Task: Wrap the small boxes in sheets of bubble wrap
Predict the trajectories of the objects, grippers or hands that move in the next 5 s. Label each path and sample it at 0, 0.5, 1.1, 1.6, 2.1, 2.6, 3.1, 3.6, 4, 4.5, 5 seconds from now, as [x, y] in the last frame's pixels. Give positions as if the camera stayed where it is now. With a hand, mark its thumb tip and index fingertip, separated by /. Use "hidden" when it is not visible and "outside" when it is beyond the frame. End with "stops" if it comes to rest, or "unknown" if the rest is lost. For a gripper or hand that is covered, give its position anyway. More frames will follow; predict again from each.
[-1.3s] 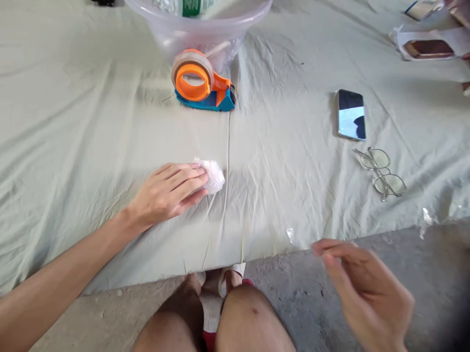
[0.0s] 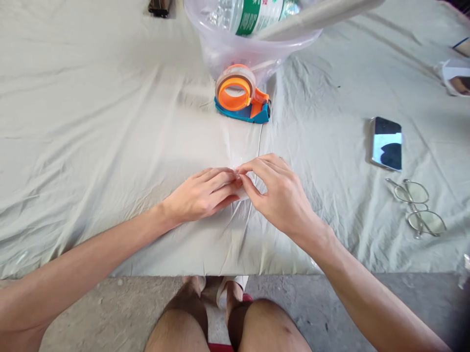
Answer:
bubble wrap sheet: [239, 184] [233, 185] [235, 182] [237, 186] [242, 185] [245, 190] [246, 195] [247, 197] [248, 196] [248, 197] [251, 201]
left hand: [236, 194]/[243, 187] [240, 201]/[244, 150] [239, 200]/[240, 164] [237, 201]/[241, 156] [240, 201]/[245, 181] [225, 200]/[249, 208] [226, 199]/[239, 209] [224, 200]/[243, 211] [227, 200]/[241, 211] [230, 201]/[240, 210] [237, 203]/[240, 209]
right hand: [245, 172]/[238, 179] [247, 181]/[235, 187] [242, 198]/[232, 187] [277, 123]/[254, 134] [248, 169]/[232, 162] [242, 169]/[235, 179] [244, 171]/[244, 180] [245, 174]/[244, 182] [246, 176]/[243, 182] [247, 175]/[243, 183] [245, 182]/[243, 184]

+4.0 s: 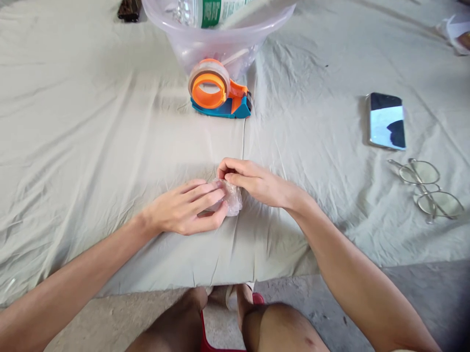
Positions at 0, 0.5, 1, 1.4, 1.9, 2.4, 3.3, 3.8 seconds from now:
strip of clear tape: hidden hidden hidden hidden hidden [237, 179] [282, 230] [315, 267]
left hand: [210, 205]/[225, 215] [214, 205]/[224, 214] [220, 208]/[223, 214] [222, 212]/[225, 218] [220, 211]/[222, 217] [218, 208]/[224, 216] [218, 207]/[223, 204] [211, 202]/[236, 197]
right hand: [227, 178]/[225, 185] [228, 177]/[224, 186] [226, 184]/[224, 186] [231, 190]/[220, 189] [231, 181]/[219, 177] [230, 181]/[224, 162] [244, 188]/[231, 199] [320, 294]/[314, 282]

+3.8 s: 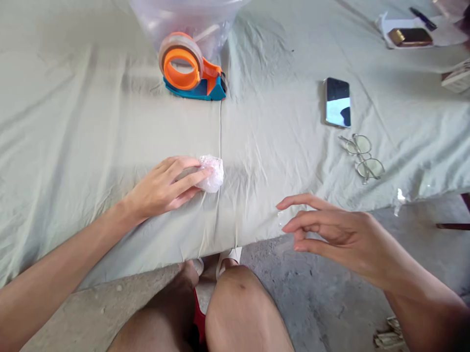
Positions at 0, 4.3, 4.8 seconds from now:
bubble wrap sheet: [210, 173] [209, 189] [209, 189]

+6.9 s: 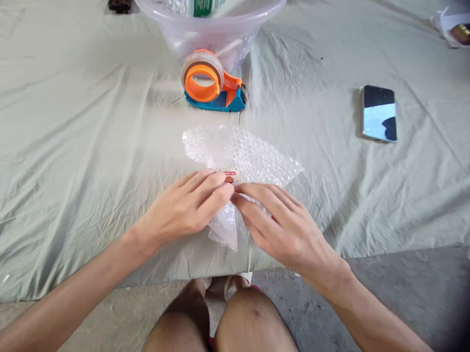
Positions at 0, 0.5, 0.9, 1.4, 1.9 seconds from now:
bubble wrap sheet: [236, 166] [220, 182] [221, 186] [229, 189] [222, 185]
small cream box with red label: [228, 180] [229, 180] [229, 180] [229, 180] [254, 135]
left hand: [212, 187]/[231, 188] [199, 183]/[206, 174] [207, 188]/[222, 166] [226, 213]/[220, 162] [227, 194]/[210, 155]

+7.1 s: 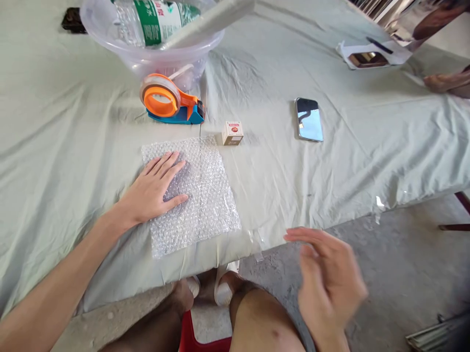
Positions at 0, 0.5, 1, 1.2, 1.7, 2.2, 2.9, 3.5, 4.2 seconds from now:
small cream box with red label: [233, 133] [233, 133] [233, 133] [233, 133] [190, 162] [185, 161] stops
strip of clear tape: [256, 242] [259, 233] hidden hidden hidden hidden hidden hidden hidden
left hand: [185, 194]/[185, 161] [186, 195]/[185, 161] [187, 194]/[183, 158] [188, 194]/[183, 159] [174, 183]/[174, 152] [161, 172]/[157, 139] [158, 165]/[147, 143] [155, 155]/[148, 155] [159, 156]/[150, 177]
right hand: [289, 240]/[289, 224] [261, 238]/[258, 222] [245, 193]/[240, 174] [227, 147]/[228, 114] [180, 174]/[172, 145] [184, 172]/[176, 147] [188, 171]/[176, 148] [205, 155]/[212, 133] [184, 152]/[186, 153]

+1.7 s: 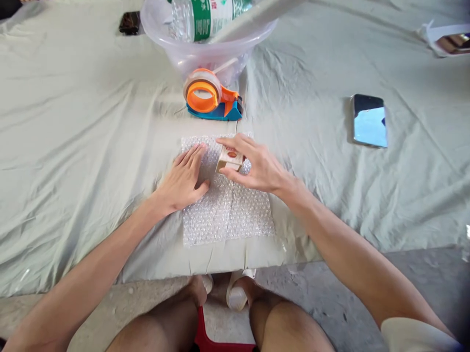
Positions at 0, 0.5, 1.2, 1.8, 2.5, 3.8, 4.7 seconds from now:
small cream box with red label: [230, 159] [223, 158] [222, 159] [221, 159] [221, 159] [216, 151] hidden
left hand: [206, 179]/[209, 149] [196, 167]/[196, 135] [194, 160]/[188, 137] [194, 150]/[187, 149] [198, 151]/[187, 171] [217, 162]/[204, 137] [201, 173]/[223, 163]
right hand: [218, 171]/[213, 141] [220, 169]/[215, 143] [224, 169]/[215, 144] [240, 153]/[250, 131] [225, 149]/[226, 150] [217, 157]/[222, 141] [236, 174]/[215, 160]

